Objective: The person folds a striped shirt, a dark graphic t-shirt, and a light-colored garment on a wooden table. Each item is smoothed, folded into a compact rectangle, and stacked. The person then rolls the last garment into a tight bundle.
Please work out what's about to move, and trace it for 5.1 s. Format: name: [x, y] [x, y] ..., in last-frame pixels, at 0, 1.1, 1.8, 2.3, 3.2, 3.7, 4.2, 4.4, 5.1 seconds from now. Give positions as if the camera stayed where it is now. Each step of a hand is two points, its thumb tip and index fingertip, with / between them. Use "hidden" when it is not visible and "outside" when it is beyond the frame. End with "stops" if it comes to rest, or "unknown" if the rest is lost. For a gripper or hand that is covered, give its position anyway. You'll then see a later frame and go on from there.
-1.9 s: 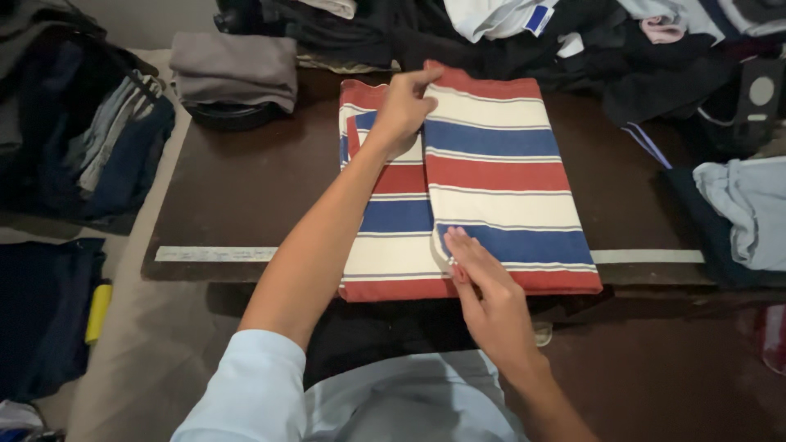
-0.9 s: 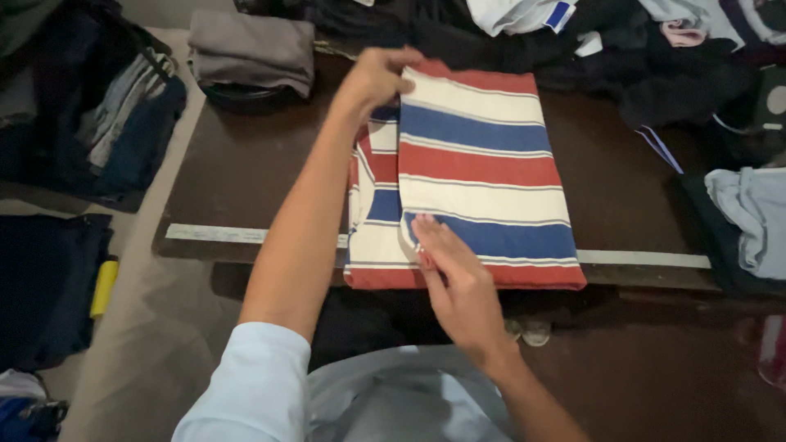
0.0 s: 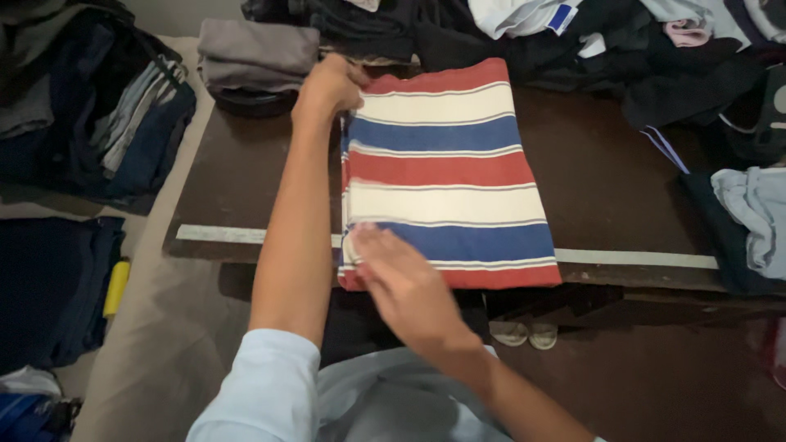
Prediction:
red, cream and blue striped shirt: [440, 172] [418, 174] [422, 171] [422, 183] [407, 182] [417, 186] [421, 184] stops
left hand: [356, 100]/[366, 71] [340, 68]/[338, 65] [390, 149]/[386, 106] [417, 165]/[409, 138] [481, 145]/[483, 104] [425, 109]/[419, 78] [378, 83]/[374, 75] [348, 81]/[347, 57] [343, 75]/[328, 50]
right hand: [366, 268]/[359, 232] [329, 270]/[326, 231] [454, 148]/[467, 109] [502, 104]/[515, 92] [496, 107]/[505, 81] [455, 122]/[472, 90] [457, 120]/[475, 87] [457, 118]/[487, 81] [469, 108]/[508, 85]

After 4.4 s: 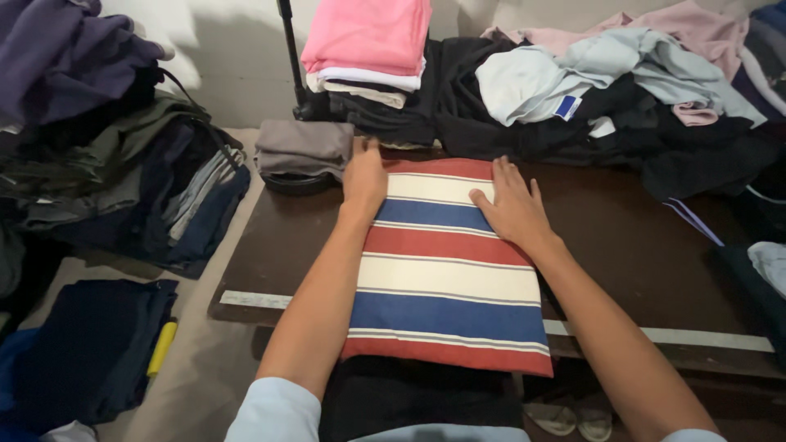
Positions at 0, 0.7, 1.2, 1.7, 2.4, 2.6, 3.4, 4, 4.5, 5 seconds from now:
left hand: [377, 163]/[377, 143] [373, 158]/[361, 139] [376, 156]/[365, 143] [372, 153]/[368, 142] [366, 155]/[369, 138] [398, 163]/[404, 151] [394, 172]/[386, 172] [381, 342]/[372, 307] [380, 337]/[350, 274] [393, 342]/[371, 291]
right hand: [473, 192]/[500, 159] [484, 182]/[520, 162] [499, 182]/[513, 167] [516, 165]/[505, 169] [507, 166]/[521, 149] [488, 178]/[496, 154] [481, 204]/[492, 174] [444, 265]/[445, 238] [404, 320]/[406, 313] [402, 331]/[400, 318]

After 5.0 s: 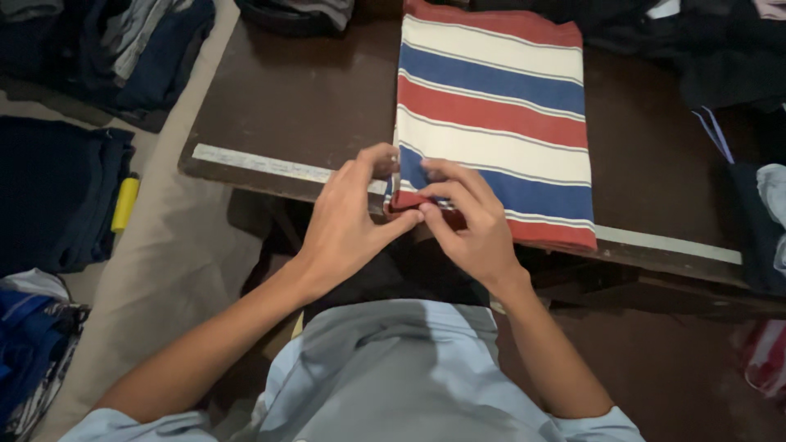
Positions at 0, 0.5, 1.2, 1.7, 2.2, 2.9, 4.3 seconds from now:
red, cream and blue striped shirt: [491, 122] [508, 97] [510, 97] [509, 105] [500, 102] [484, 124] [470, 130]
left hand: [414, 217]/[394, 156] [402, 212]/[407, 170] [395, 210]/[419, 184] [381, 216]/[408, 190] [473, 169]/[463, 102] [459, 133]/[435, 118] [449, 20]/outside
right hand: [425, 207]/[427, 191] [475, 217]/[473, 191] [560, 233]/[567, 187] [557, 243]/[568, 193] [565, 151]/[580, 108] [579, 73]/[590, 78] [527, 65]/[546, 30]

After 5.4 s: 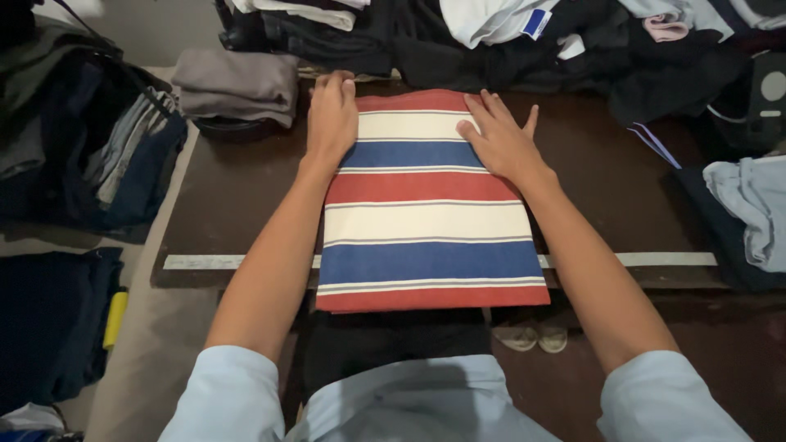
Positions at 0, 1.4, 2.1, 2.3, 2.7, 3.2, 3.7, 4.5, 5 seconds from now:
red, cream and blue striped shirt: [424, 190] [423, 190] [428, 189] [424, 186] [428, 186] [427, 186] [430, 207] [467, 200] [441, 170]
left hand: [349, 82]/[350, 76] [350, 202]/[323, 187] [349, 177]/[331, 158] [349, 174]/[329, 152] [348, 182]/[329, 152] [342, 173]/[312, 147] [340, 167]/[327, 146] [327, 139]/[307, 112] [359, 117]/[343, 111]
right hand: [461, 125]/[470, 97] [506, 176]/[505, 186] [510, 178]/[518, 165] [510, 176]/[527, 154] [514, 175]/[529, 150] [518, 172]/[533, 149] [534, 177]/[549, 149] [632, 132]/[669, 118] [519, 118]/[524, 111]

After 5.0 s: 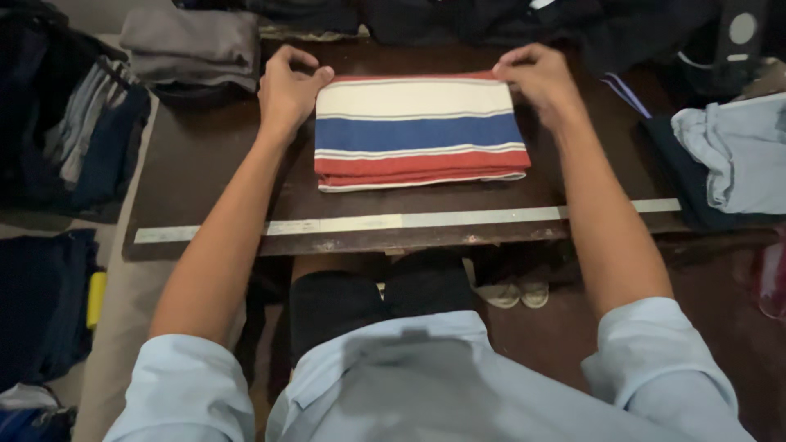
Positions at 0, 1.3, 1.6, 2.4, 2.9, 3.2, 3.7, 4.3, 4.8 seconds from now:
red, cream and blue striped shirt: [418, 129] [418, 130] [417, 129] [417, 141] [414, 138] [417, 140] [434, 136] [391, 130] [391, 130]
left hand: [329, 74]/[311, 68] [345, 92]/[331, 97] [353, 119]/[324, 78] [346, 183]/[341, 174] [347, 200]/[338, 194] [343, 203]/[345, 197] [354, 209]/[357, 201] [388, 109]/[371, 75] [430, 155]/[396, 93]
right hand: [495, 70]/[501, 62] [501, 124]/[494, 103] [504, 130]/[502, 103] [524, 164]/[524, 158] [516, 176]/[518, 169] [515, 188]/[520, 176] [525, 185]/[536, 178] [438, 114]/[452, 69] [415, 141]/[436, 82]

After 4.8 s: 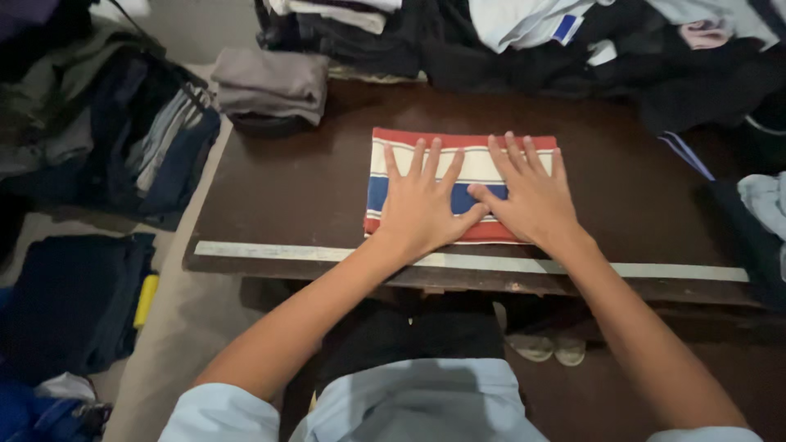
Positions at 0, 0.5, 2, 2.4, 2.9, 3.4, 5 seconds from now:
light blue garment: [768, 215] [768, 215] outside [784, 213] [752, 225] [693, 210] hidden
dark graphic t-shirt: [742, 239] [742, 239] [728, 210] [707, 213] [639, 205] [744, 240] [606, 211]
left hand: [488, 208]/[460, 147] [477, 219]/[462, 138] [470, 214]/[467, 169] [463, 210]/[459, 166] [459, 210]/[454, 166] [453, 218]/[453, 175] [431, 217]/[431, 173]
right hand: [471, 192]/[497, 138] [457, 176]/[463, 135] [737, 239]/[762, 245] [733, 242]/[741, 245] [660, 228]/[668, 238] [531, 211]/[561, 216] unknown

